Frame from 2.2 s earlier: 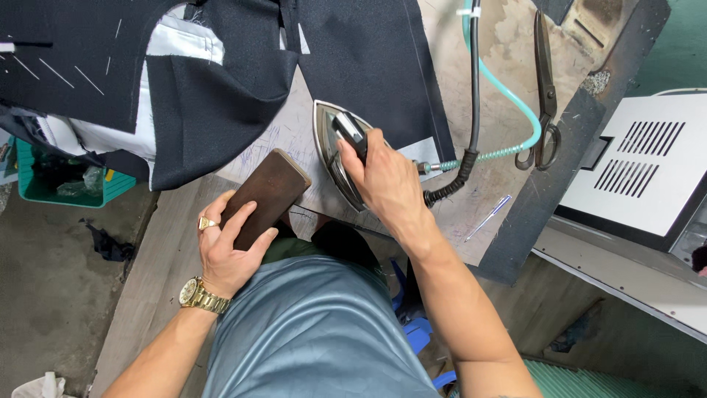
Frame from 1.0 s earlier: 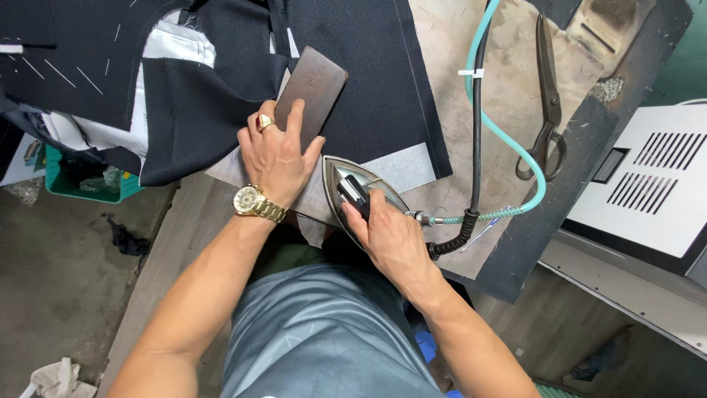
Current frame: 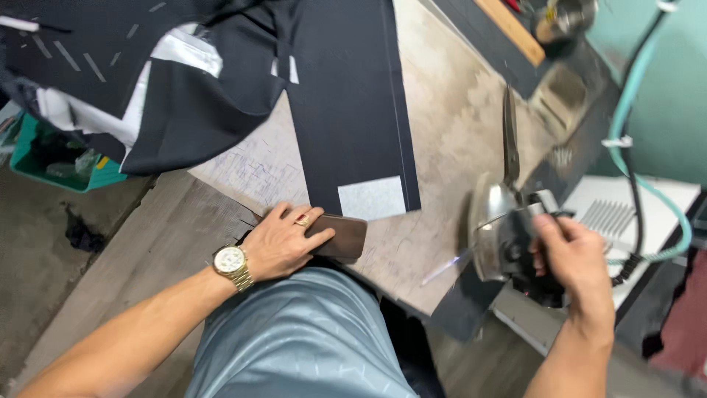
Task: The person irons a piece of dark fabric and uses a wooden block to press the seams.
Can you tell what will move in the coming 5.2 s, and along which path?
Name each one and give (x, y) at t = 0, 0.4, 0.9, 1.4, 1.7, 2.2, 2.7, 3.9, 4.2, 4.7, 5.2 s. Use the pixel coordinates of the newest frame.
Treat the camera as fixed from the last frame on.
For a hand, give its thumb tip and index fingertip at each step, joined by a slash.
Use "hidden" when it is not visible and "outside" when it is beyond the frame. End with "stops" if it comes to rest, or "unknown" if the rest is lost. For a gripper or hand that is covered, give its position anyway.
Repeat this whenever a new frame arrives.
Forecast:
steam iron with black handle: (517, 238) (581, 130) (581, 127) (582, 125) (579, 130) stops
dark brown wooden pressing block: (328, 235) (263, 150) (309, 128) (314, 168) (318, 169) (319, 168) (405, 261) (417, 254) stops
dark jacket fabric with white patches: (232, 77) (232, 77) (232, 77) (232, 77) (232, 77) (262, 50) (245, 67) (249, 83) (252, 58) (271, 44) (272, 11)
left hand: (313, 252)/(332, 230) (276, 183)/(253, 150) (326, 160)/(298, 123) (309, 171)/(297, 147) (290, 142)/(303, 125) (258, 89)/(272, 80) (200, 108)/(179, 120) (175, 113)/(192, 109) (289, 5)/(302, 8) outside outside
right hand: (537, 217)/(538, 240) (626, 85)/(610, 113) (610, 124)/(616, 137) (577, 149)/(594, 130) (427, 178)/(436, 171) (306, 207)/(326, 183) (378, 275)/(399, 273) (272, 201)/(281, 201) (247, 187)/(238, 203) (295, 187)/(286, 195) (396, 154)/(389, 164)

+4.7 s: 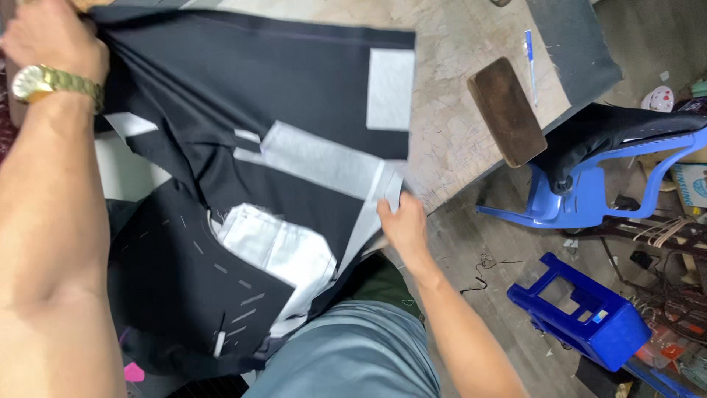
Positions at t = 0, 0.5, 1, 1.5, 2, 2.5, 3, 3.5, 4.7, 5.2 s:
dark jacket fabric with white patches: (249, 177) (233, 177) (247, 177) (256, 176) (278, 175) (272, 180) (259, 179) (253, 171) (263, 169) (252, 181)
left hand: (86, 30)/(68, 24) (215, 183)/(217, 173) (324, 276)/(323, 280) (367, 258)/(358, 265) (256, 116)/(238, 96) (225, 211)/(210, 202) (170, 197)/(148, 212) (327, 190)/(312, 165) (331, 154)/(311, 126) (242, 251)/(217, 246)
right hand: (382, 201)/(386, 211) (396, 90)/(404, 102) (402, 42)/(407, 30) (409, 73)/(430, 41) (413, 129)/(428, 97) (385, 179)/(397, 158) (379, 181)/(388, 168) (380, 206)/(388, 193) (383, 189)/(392, 182) (372, 180)/(377, 171)

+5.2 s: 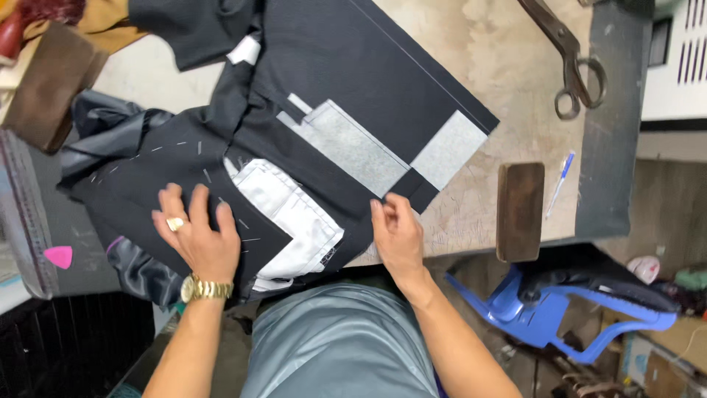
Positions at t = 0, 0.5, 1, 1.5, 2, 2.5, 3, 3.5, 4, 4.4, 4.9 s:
dark jacket fabric with white patches: (271, 149) (261, 145) (264, 139) (270, 144) (272, 139) (262, 145) (264, 137) (286, 136) stops
left hand: (226, 204)/(206, 187) (195, 106)/(177, 108) (238, 81)/(221, 60) (335, 214)/(336, 193) (286, 239)/(284, 209) (285, 223)/(280, 218) (263, 159)/(266, 153) (343, 161)/(352, 150) (353, 156)/(359, 128) stops
right hand: (373, 206)/(383, 201) (274, 139)/(267, 121) (282, 151)/(276, 135) (392, 217)/(392, 204) (324, 170)/(319, 155) (268, 147)/(267, 133) (280, 171)/(276, 158) (379, 240)/(380, 241) (384, 230)/(398, 222) (374, 225)/(383, 228) (370, 230)/(375, 235)

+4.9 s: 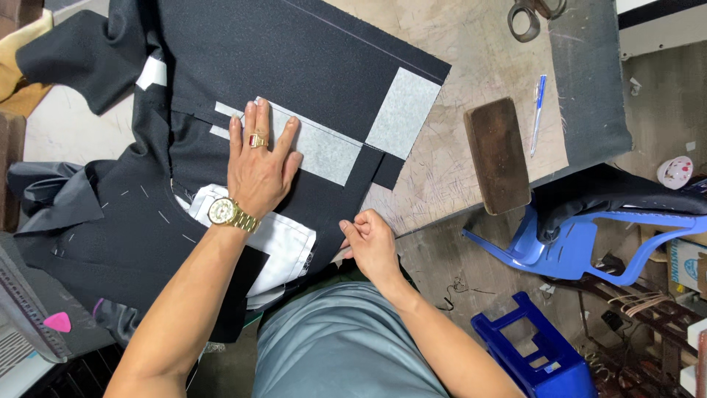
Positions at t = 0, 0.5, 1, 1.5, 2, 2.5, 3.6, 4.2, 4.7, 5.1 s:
dark jacket fabric with white patches: (215, 155) (221, 147) (216, 151) (204, 153) (234, 165) (258, 170) (230, 171) stops
left hand: (301, 152)/(297, 118) (315, 151)/(302, 113) (301, 157)/(274, 124) (299, 135)/(259, 104) (344, 202)/(315, 188) (348, 194)/(339, 191) (340, 188)/(339, 191) (339, 166)/(306, 157) (292, 152)/(273, 145) (243, 152)/(222, 139)
right hand: (342, 223)/(351, 225) (341, 222)/(348, 225) (404, 159)/(403, 158) (368, 106)/(373, 87) (360, 97)/(350, 68) (360, 97)/(353, 69) (359, 95)/(352, 69) (388, 177)/(379, 170) (385, 181)/(377, 171) (385, 171)/(382, 167)

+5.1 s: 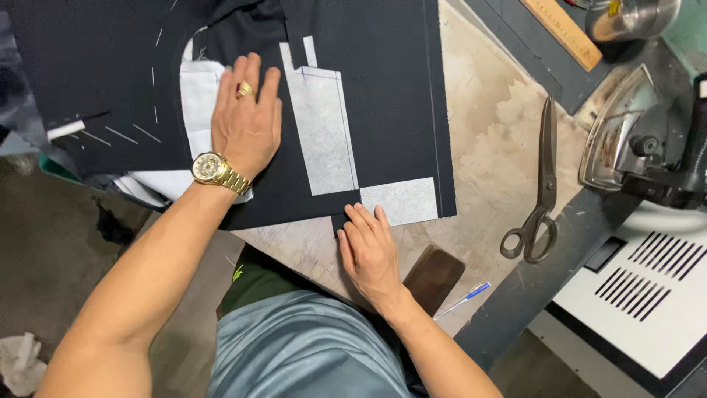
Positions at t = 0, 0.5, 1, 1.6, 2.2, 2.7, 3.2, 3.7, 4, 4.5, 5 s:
dark jacket fabric with white patches: (254, 94) (254, 94) (254, 94) (254, 94) (254, 94) (299, 132) (294, 130) (287, 119) (281, 114) (281, 117) (286, 121)
left hand: (275, 97)/(274, 70) (309, 135)/(324, 123) (333, 207)/(343, 210) (344, 220)/(349, 219) (345, 215)/(352, 219) (345, 218)/(351, 219) (344, 216)/(358, 217) (339, 214)/(359, 213) (338, 212)/(358, 212) (343, 213)/(356, 211) (340, 207)/(357, 208)
right hand: (342, 231)/(344, 227) (345, 226)/(355, 226) (367, 270)/(381, 266) (375, 243)/(382, 239) (364, 272)/(378, 269) (340, 225)/(352, 226) (343, 228)/(354, 228) (349, 251)/(370, 251) (347, 239)/(371, 239) (347, 226)/(362, 226) (345, 225)/(364, 226)

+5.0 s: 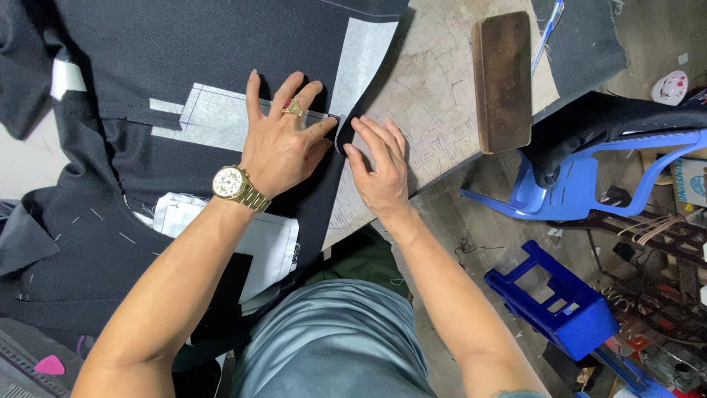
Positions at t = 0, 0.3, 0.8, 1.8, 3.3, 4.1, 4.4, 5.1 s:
dark jacket fabric with white patches: (175, 166) (175, 166) (173, 168) (174, 167) (173, 167) (176, 165) (174, 162) (177, 145)
left hand: (327, 140)/(334, 123) (323, 138)/(330, 122) (315, 137)/(323, 121) (328, 140)/(333, 122) (328, 141)/(332, 124) (336, 139)/(339, 103) (335, 145)/(356, 67) (332, 139)/(355, 61)
right hand: (348, 144)/(356, 124) (343, 145)/(348, 127) (340, 144)/(344, 127) (360, 141)/(355, 124) (343, 147)/(343, 140) (356, 99)/(356, 78) (366, 64)/(364, 43) outside

